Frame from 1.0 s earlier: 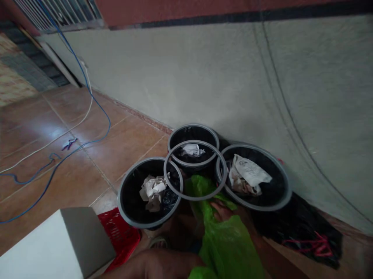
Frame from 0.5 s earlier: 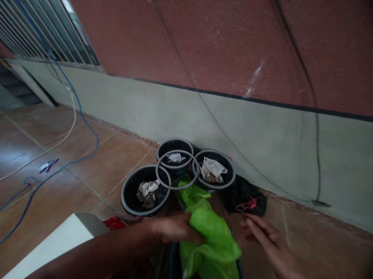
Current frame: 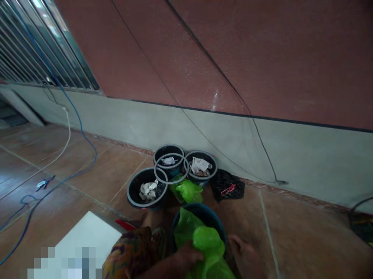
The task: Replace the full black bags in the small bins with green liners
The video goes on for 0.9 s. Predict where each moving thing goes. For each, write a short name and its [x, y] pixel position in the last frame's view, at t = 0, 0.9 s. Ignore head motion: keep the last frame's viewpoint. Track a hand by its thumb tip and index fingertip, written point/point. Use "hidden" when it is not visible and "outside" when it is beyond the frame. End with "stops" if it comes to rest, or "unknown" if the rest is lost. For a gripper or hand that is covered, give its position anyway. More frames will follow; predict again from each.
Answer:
right hand: [229, 239]/[223, 240] [219, 229]/[221, 228]

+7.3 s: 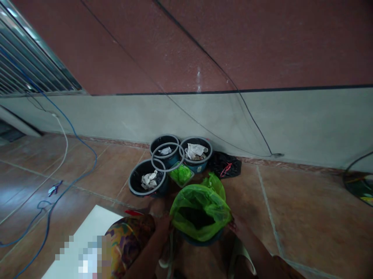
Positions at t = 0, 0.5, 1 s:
right hand: [229, 211]/[231, 214] [227, 222]/[225, 222] [226, 231]/[227, 231]

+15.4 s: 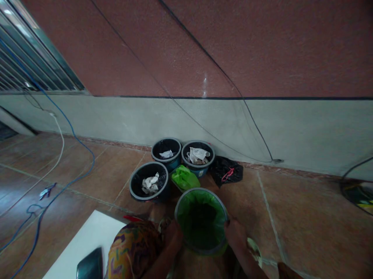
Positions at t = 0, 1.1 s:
left hand: [176, 225]/[178, 228] [184, 205]/[182, 194]
right hand: [229, 222]/[228, 221] [213, 201]/[212, 191]

